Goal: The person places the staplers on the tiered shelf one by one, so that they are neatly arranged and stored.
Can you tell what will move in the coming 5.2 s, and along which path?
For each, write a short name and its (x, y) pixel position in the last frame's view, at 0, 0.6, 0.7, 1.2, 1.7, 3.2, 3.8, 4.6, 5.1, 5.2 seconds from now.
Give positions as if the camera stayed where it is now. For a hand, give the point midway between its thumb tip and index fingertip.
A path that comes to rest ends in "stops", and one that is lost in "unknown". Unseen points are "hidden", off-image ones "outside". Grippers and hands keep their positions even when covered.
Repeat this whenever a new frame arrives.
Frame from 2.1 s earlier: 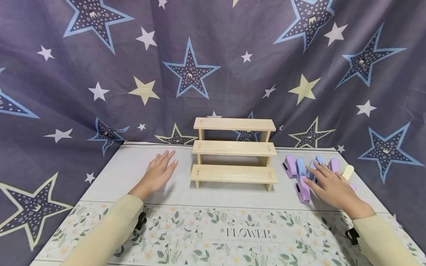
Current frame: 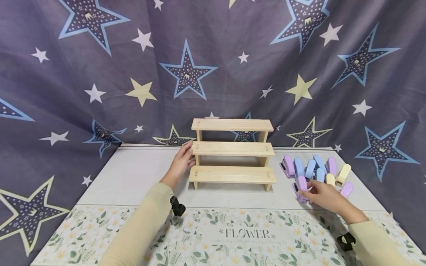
purple stapler: (302, 188) (303, 184) (303, 181) (290, 161) (259, 146) (215, 116) stops
right hand: (297, 191) (299, 187) (299, 183) (285, 164) (256, 151) (211, 120) (209, 118) (212, 116) (233, 121) (238, 122)

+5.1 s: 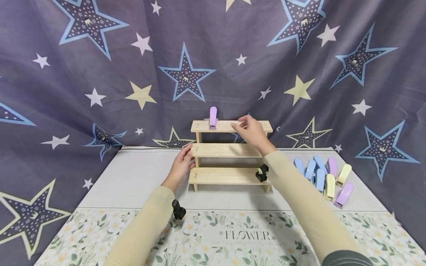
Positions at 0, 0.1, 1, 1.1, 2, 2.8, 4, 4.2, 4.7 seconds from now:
purple stapler: (344, 195) (344, 195) (344, 195) (344, 195) (344, 195) (346, 197) (346, 180) (339, 173) (312, 155)
right hand: (231, 123) (237, 124) (296, 151) (303, 155) (347, 185) (338, 196) (341, 182) (335, 175) (309, 158)

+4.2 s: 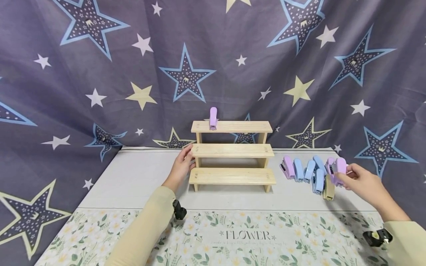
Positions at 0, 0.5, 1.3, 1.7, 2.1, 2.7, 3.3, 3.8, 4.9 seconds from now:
purple stapler: (339, 171) (314, 153) (263, 132) (246, 121) (234, 115) (231, 118) stops
right hand: (334, 174) (309, 158) (259, 136) (242, 124) (230, 119) (228, 121) (227, 121) (227, 120) (270, 136)

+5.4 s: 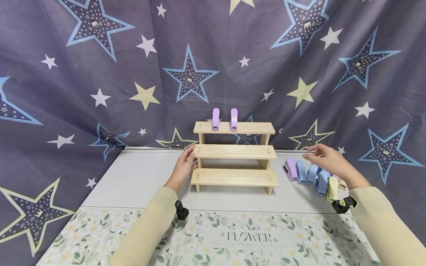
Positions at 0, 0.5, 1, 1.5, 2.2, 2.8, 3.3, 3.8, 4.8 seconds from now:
pale yellow stapler: (332, 189) (332, 189) (332, 189) (332, 189) (334, 189) (338, 176) (320, 160) (293, 141) (258, 118)
right hand: (300, 152) (322, 170) (330, 182) (327, 189) (329, 188) (332, 176) (314, 162) (288, 142) (254, 120)

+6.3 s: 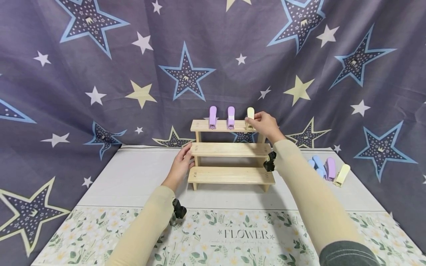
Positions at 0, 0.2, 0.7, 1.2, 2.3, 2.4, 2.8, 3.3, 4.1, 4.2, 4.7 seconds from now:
light blue stapler: (317, 181) (317, 181) (317, 181) (317, 181) (317, 181) (317, 181) (318, 181) (318, 181) (320, 177) (318, 174) (296, 159)
right hand: (246, 119) (246, 118) (257, 121) (278, 133) (314, 169) (315, 171) (315, 178) (314, 180) (315, 176) (313, 174) (289, 160)

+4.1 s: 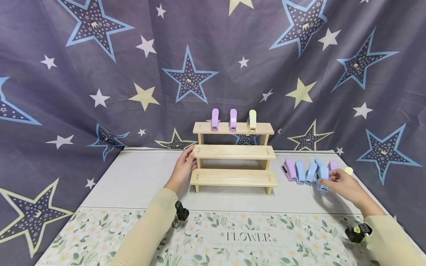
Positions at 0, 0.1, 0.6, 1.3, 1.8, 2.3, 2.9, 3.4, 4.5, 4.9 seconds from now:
light blue stapler: (323, 179) (320, 176) (298, 161) (246, 152) (218, 147) (206, 146) (202, 145) stops
right hand: (318, 178) (316, 176) (292, 162) (242, 153) (215, 149) (202, 146) (199, 145) (199, 144) (225, 152) (247, 153)

